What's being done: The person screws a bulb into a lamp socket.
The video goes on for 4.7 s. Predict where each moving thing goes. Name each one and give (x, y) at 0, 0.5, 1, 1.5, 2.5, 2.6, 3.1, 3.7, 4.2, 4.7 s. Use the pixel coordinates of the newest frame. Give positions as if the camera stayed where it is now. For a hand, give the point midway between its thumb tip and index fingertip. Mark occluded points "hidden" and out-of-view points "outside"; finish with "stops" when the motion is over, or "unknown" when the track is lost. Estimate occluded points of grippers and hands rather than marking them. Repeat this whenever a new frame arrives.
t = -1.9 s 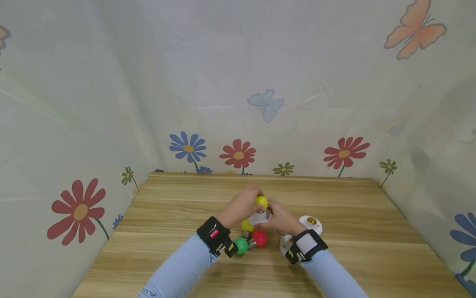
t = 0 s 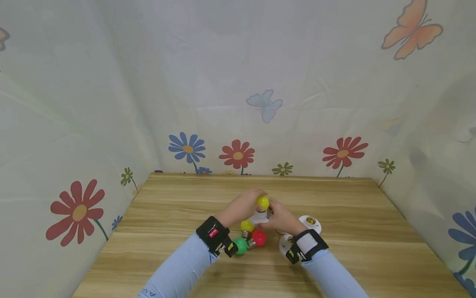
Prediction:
yellow light bulb: (263, 203) (260, 201) (263, 204) (261, 201) (262, 202) (263, 202) (262, 201) (264, 202) (266, 202) (277, 195)
white round lamp socket: (260, 217) (260, 217) (261, 218) (261, 217) (261, 217) (261, 217) (261, 216) (262, 217) (264, 215) (274, 207)
left hand: (268, 200) (266, 202) (268, 203) (266, 199) (267, 200) (267, 199) (268, 201) (270, 200) (229, 193) (220, 212)
right hand: (259, 213) (259, 213) (259, 212) (260, 214) (261, 212) (261, 212) (260, 212) (262, 212) (264, 210) (274, 202)

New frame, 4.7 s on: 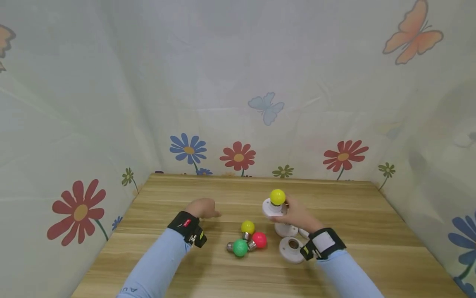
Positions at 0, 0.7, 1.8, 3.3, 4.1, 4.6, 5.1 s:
yellow light bulb: (277, 197) (339, 205) stops
white round lamp socket: (274, 209) (334, 214) stops
white round lamp socket: (305, 232) (305, 232) (305, 232) (308, 228) (272, 185) (253, 202) (254, 204)
left hand: (221, 213) (218, 215) (223, 215) (222, 219) (224, 218) (224, 219) (243, 225)
right hand: (275, 204) (334, 211) (279, 205) (306, 225) (273, 185) (254, 201) (255, 203)

